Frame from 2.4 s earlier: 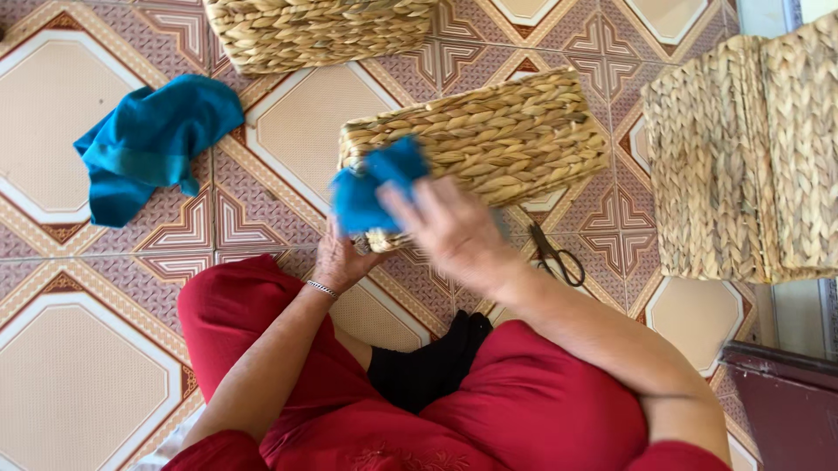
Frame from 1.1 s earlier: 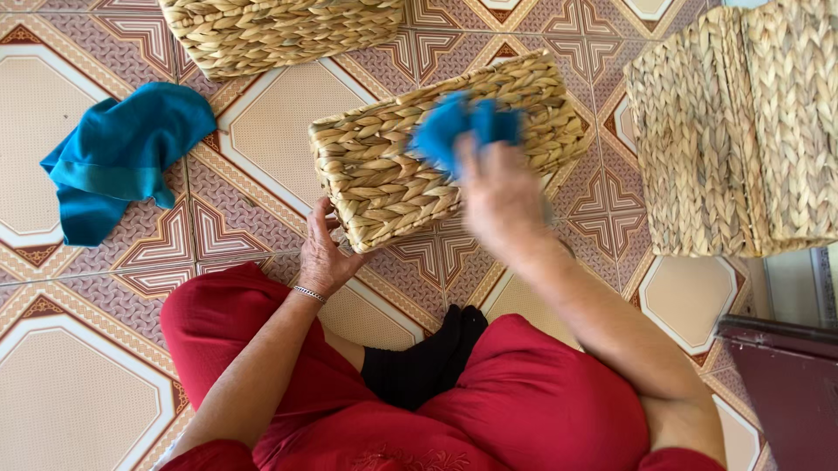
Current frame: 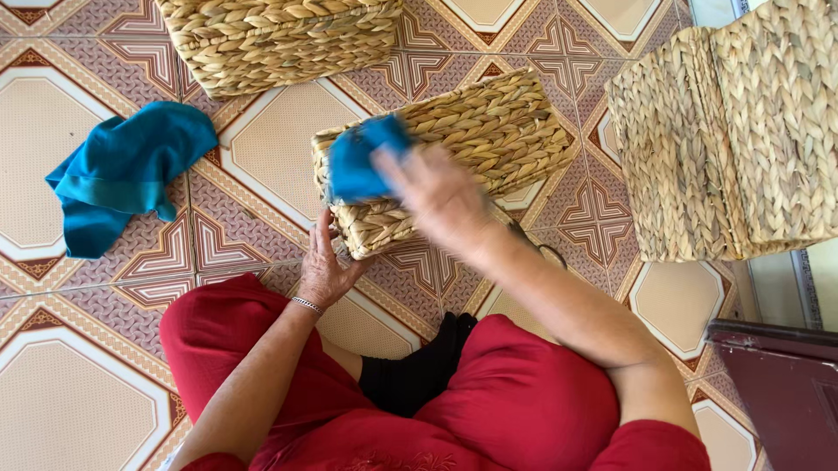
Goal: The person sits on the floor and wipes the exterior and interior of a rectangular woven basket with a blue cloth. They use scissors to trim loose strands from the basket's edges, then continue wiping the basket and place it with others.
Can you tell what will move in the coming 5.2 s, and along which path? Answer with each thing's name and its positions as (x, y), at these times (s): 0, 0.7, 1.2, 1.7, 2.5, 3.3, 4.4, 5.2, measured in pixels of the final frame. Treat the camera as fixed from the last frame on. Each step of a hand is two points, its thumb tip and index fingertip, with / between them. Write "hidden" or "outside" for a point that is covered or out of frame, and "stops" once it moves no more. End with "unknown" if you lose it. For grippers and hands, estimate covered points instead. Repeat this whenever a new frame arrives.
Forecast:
rectangular woven basket: (448, 150) (451, 169) (442, 182) (447, 168) (465, 194) (462, 193) (459, 165) (447, 165)
folded blue cloth: (367, 160) (420, 211) (579, 122) (403, 215) (529, 170) (524, 158) (380, 235) (349, 259)
left hand: (372, 260)/(326, 210) (374, 260)/(332, 212) (370, 260)/(330, 214) (373, 263)/(332, 214) (393, 164)/(397, 146) (385, 170)/(377, 173) (323, 139)/(359, 187) (334, 139)/(327, 177)
right hand: (415, 177)/(383, 157) (443, 248)/(420, 221) (577, 154)/(588, 122) (428, 245)/(411, 222) (538, 208)/(536, 168) (536, 196)/(533, 160) (413, 265)/(391, 242) (387, 281)/(359, 263)

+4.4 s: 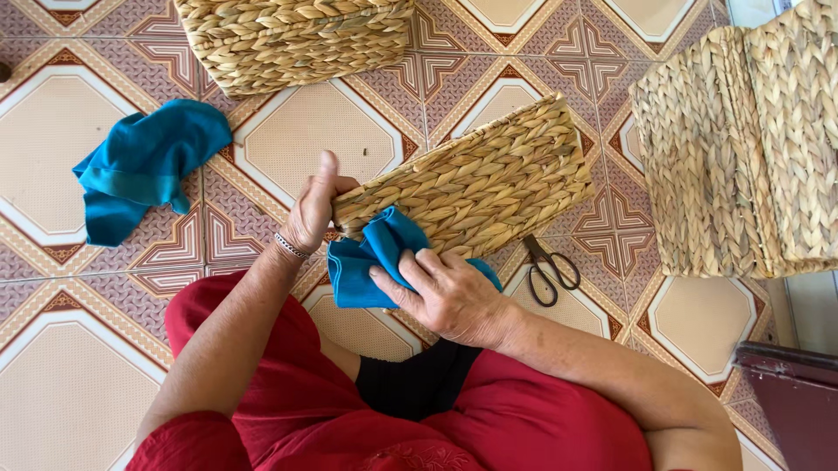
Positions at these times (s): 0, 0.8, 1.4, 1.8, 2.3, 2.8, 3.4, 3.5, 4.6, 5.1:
rectangular woven basket: (465, 186) (456, 183) (448, 192) (458, 179) (439, 190) (456, 202) (416, 162) (422, 155) (441, 142) (371, 193)
folded blue cloth: (377, 259) (344, 283) (493, 149) (398, 216) (521, 151) (587, 141) (620, 111) (607, 100) (348, 238) (517, 182)
left hand: (326, 160)/(365, 205) (342, 157)/(335, 192) (349, 167)/(359, 189) (353, 169)/(362, 189) (330, 202)/(333, 196) (370, 209)/(365, 216) (385, 106)/(345, 140) (391, 102)/(364, 124) (335, 101)/(312, 136) (266, 142)/(251, 156)
right hand: (410, 289)/(387, 267) (383, 305)/(352, 288) (502, 187)/(498, 155) (435, 232)/(414, 213) (526, 177)/(533, 147) (588, 160)/(600, 132) (623, 126)/(631, 100) (598, 124)/(617, 93) (371, 272)/(351, 252) (494, 196)/(515, 140)

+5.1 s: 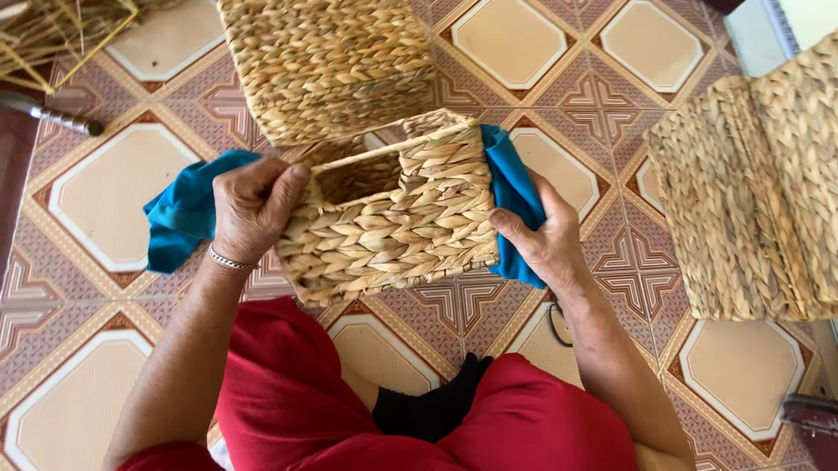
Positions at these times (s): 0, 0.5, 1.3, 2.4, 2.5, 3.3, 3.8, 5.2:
rectangular woven basket: (386, 209) (368, 224) (360, 230) (351, 228) (352, 229) (367, 225) (374, 225) (403, 224)
folded blue cloth: (513, 203) (498, 230) (480, 235) (477, 229) (478, 230) (493, 225) (499, 224) (513, 171)
left hand: (304, 166)/(291, 178) (376, 217)/(372, 204) (376, 227)/(381, 224) (373, 242)/(380, 244) (373, 241)/(379, 246) (398, 233)/(385, 225) (406, 228)/(422, 200) (439, 226)/(440, 195)
right hand: (493, 214)/(511, 169) (475, 245)/(494, 200) (452, 266)/(476, 216) (451, 266)/(478, 212) (452, 266)/(479, 212) (464, 258)/(490, 210) (470, 254)/(497, 208) (456, 229)/(517, 177)

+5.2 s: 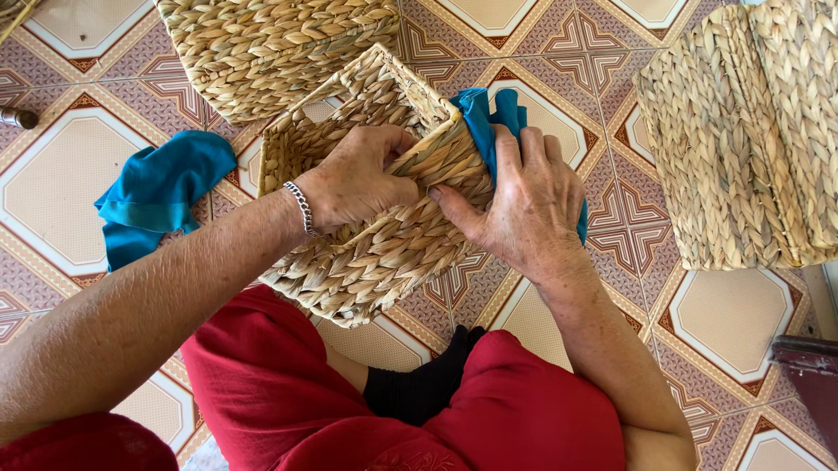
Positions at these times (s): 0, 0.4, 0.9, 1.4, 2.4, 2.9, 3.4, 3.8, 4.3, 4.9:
rectangular woven basket: (377, 196) (377, 196) (380, 198) (380, 199) (380, 200) (400, 173) (414, 163) (441, 118) (446, 116) (440, 93)
folded blue cloth: (495, 124) (491, 122) (504, 124) (503, 125) (505, 129) (528, 99) (487, 97) (356, 224) (362, 207) (391, 153)
left hand: (416, 196)/(417, 159) (412, 191)/(418, 156) (421, 187)/(429, 164) (417, 200)/(426, 177) (425, 196)/(430, 160) (342, 153)/(343, 149) (377, 109)/(371, 117) (359, 81)/(351, 101) (356, 72)/(342, 98) (345, 63)/(331, 97)
right hand: (436, 197)/(500, 131) (436, 197)/(500, 134) (439, 188)/(506, 136) (440, 189)/(504, 136) (437, 189)/(504, 141) (472, 139)/(529, 119) (472, 154)/(523, 91) (384, 248)/(366, 227) (378, 248)/(368, 221) (401, 196)/(400, 163)

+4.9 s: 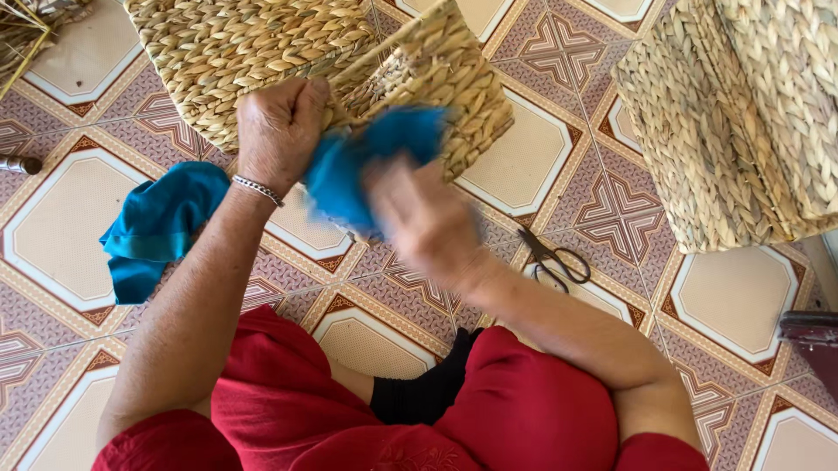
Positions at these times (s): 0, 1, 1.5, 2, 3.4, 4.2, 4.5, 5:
rectangular woven basket: (412, 105) (395, 127) (413, 115) (404, 129) (388, 119) (401, 118) (421, 119) (412, 191)
folded blue cloth: (369, 164) (395, 124) (335, 207) (394, 131) (383, 146) (454, 103) (586, 86) (571, 143)
left hand: (320, 84)/(311, 116) (314, 94)/(314, 122) (324, 84)/(321, 115) (333, 88)/(330, 119) (340, 48)/(331, 85) (329, 194)/(329, 192) (342, 211)/(312, 188) (364, 287)/(290, 232)
right hand: (383, 204)/(378, 172) (430, 139)/(422, 118) (357, 244)/(329, 226) (410, 165)/(405, 134) (397, 201)/(402, 142) (437, 172)/(475, 81) (568, 104)/(577, 81) (562, 139)/(570, 141)

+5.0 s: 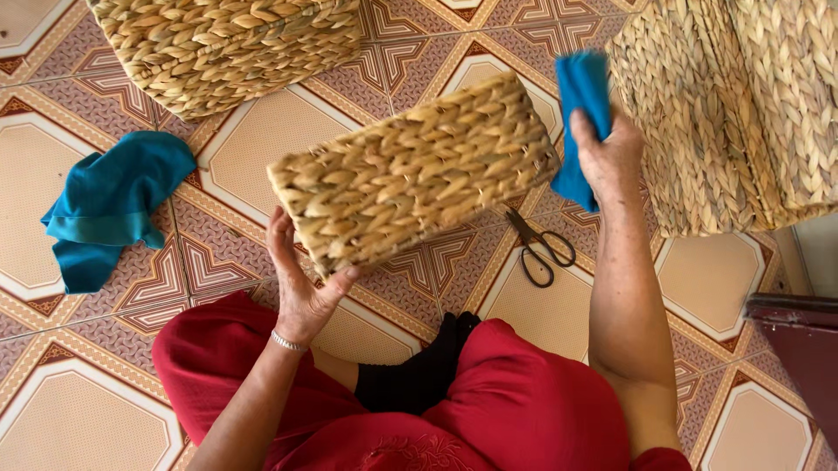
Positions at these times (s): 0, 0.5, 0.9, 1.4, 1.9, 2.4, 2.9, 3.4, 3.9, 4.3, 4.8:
rectangular woven basket: (416, 170) (430, 159) (406, 182) (423, 176) (439, 157) (412, 170) (433, 174) (441, 168) (436, 182) (440, 162) (434, 171)
folded blue cloth: (583, 120) (318, 235) (523, 85) (416, 133) (310, 251) (532, 104) (380, 174) (345, 186) (553, 116) (313, 258) (491, 139)
left hand: (364, 274)/(281, 214) (389, 268)/(330, 213) (392, 258)/(303, 202) (391, 260)/(307, 205) (373, 213)/(311, 202) (380, 270)/(311, 215) (376, 271)/(331, 230) (380, 274)/(323, 228) (379, 272)/(322, 227) (378, 269)/(350, 231) (384, 264)/(325, 220)
right hand: (575, 116)/(581, 117) (351, 255)/(322, 229) (521, 126)/(534, 97) (445, 154)/(443, 135) (340, 267)/(307, 240) (535, 135)/(549, 100) (423, 200)/(404, 172) (372, 210)/(352, 187) (550, 132)/(564, 96) (341, 279)/(305, 258) (505, 174)/(506, 136)

